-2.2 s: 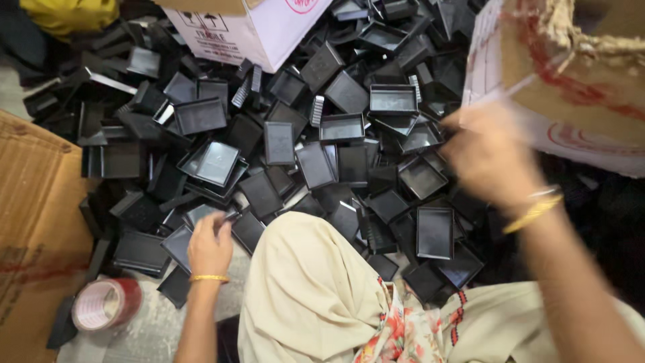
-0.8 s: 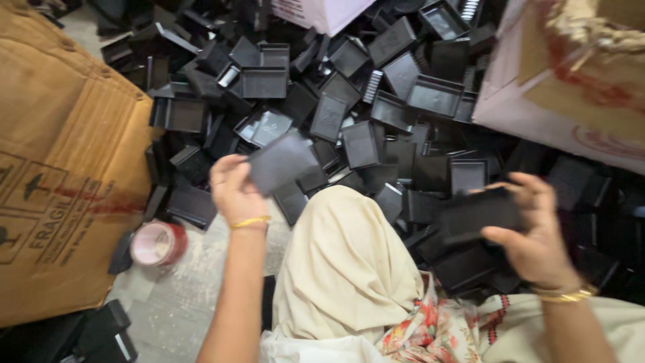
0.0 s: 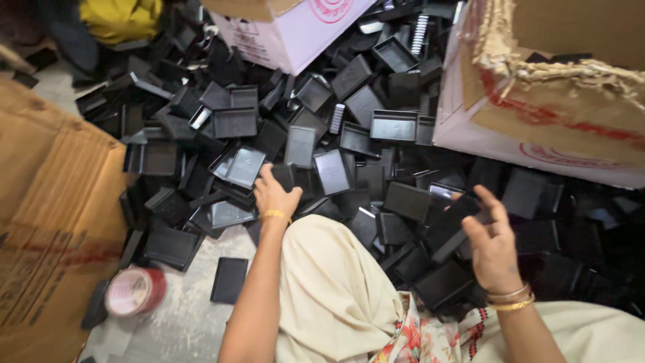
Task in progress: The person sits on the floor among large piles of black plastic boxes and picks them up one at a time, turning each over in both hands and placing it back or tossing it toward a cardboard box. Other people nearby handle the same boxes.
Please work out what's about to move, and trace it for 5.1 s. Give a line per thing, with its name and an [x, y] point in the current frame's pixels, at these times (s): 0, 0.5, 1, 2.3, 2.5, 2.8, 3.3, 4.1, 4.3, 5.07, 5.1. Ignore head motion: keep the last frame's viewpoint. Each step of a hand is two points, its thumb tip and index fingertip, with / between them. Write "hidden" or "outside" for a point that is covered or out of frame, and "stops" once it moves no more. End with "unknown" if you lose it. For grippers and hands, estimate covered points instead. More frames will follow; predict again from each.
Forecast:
black plastic box tray with ribbed side: [450, 226] [444, 227] [434, 214] hidden hidden hidden hidden hidden hidden hidden hidden
flat black plastic lid: [283, 178] [420, 238] [436, 223] hidden hidden hidden hidden hidden hidden hidden hidden
black plastic box tray with ribbed side: hidden hidden hidden [469, 237] [456, 232] [449, 222] [458, 217] hidden hidden hidden hidden
flat black plastic lid: hidden hidden hidden hidden [407, 187] [431, 217] [447, 218] hidden hidden hidden hidden
left hand: [304, 188]/[271, 162] [422, 267]/[427, 213] [413, 242]/[412, 213] [411, 196]/[421, 173] [402, 190]/[409, 177] [424, 239]/[438, 212] [440, 251]/[436, 209] [280, 226]/[270, 213] [265, 270]/[261, 253] [310, 224]/[291, 200] [313, 232]/[297, 208]
right hand: [466, 218]/[476, 188] [432, 265]/[458, 192] [454, 228]/[456, 200] [465, 242]/[471, 203] [466, 224]/[459, 205] [459, 217]/[446, 199] [475, 216]/[467, 192] [455, 244]/[460, 215] [429, 323]/[399, 291] [493, 184]/[477, 155] [493, 183]/[477, 154]

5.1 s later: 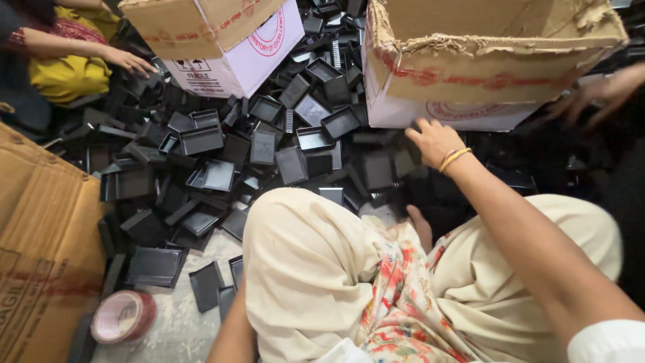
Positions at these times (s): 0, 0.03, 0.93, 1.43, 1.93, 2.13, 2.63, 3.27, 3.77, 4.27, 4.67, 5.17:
flat black plastic lid: hidden hidden [234, 155] [301, 162] [342, 168] [376, 155] [381, 159] [389, 161] [407, 159] hidden hidden hidden
black plastic box tray with ribbed side: hidden hidden hidden [334, 208] [358, 157] [385, 150] [391, 160] [393, 159] [411, 163] hidden hidden hidden
black plastic box tray with ribbed side: hidden hidden hidden hidden hidden hidden hidden hidden hidden [396, 176] [409, 137] [410, 135]
left hand: [285, 223]/[264, 207] [290, 231]/[270, 214] [247, 159]/[232, 146] [298, 169]/[277, 142] [340, 166]/[335, 145] [373, 170]/[362, 141] [388, 173]/[372, 139] [407, 180]/[381, 148] [391, 182]/[390, 154] [419, 14]/[417, 15] [345, 221]/[336, 195] [342, 221]/[337, 192]
right hand: [420, 151]/[403, 132] [420, 149]/[403, 131] [336, 212]/[322, 184] [334, 206]/[333, 187] [362, 160]/[365, 146] [388, 162]/[394, 120] [407, 155]/[408, 121] [413, 166]/[396, 149] [456, 137]/[426, 150] [390, 195]/[402, 173] [406, 158]/[418, 123] [406, 150]/[429, 122]

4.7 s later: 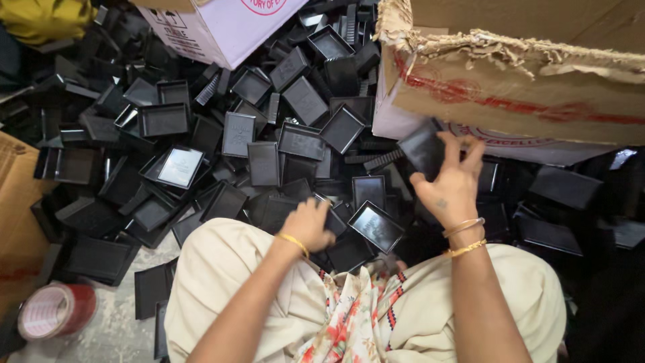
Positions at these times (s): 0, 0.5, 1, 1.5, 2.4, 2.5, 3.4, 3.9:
black plastic box tray with ribbed side: [425, 149] [427, 148] [433, 155] [443, 156] [475, 149] [485, 151] [447, 157] [387, 178]
left hand: [331, 233]/[326, 200] [329, 230]/[329, 194] [327, 214]/[329, 208] [311, 182]/[295, 163] [363, 238]/[371, 213] [367, 248]/[373, 224] [299, 154]/[294, 145] [302, 163]/[273, 129]
right hand: [416, 176]/[440, 134] [417, 167]/[456, 135] [417, 166]/[460, 131] [428, 161]/[478, 130] [464, 152]/[520, 131] [472, 147]/[538, 131] [432, 159]/[488, 127] [395, 177]/[399, 137]

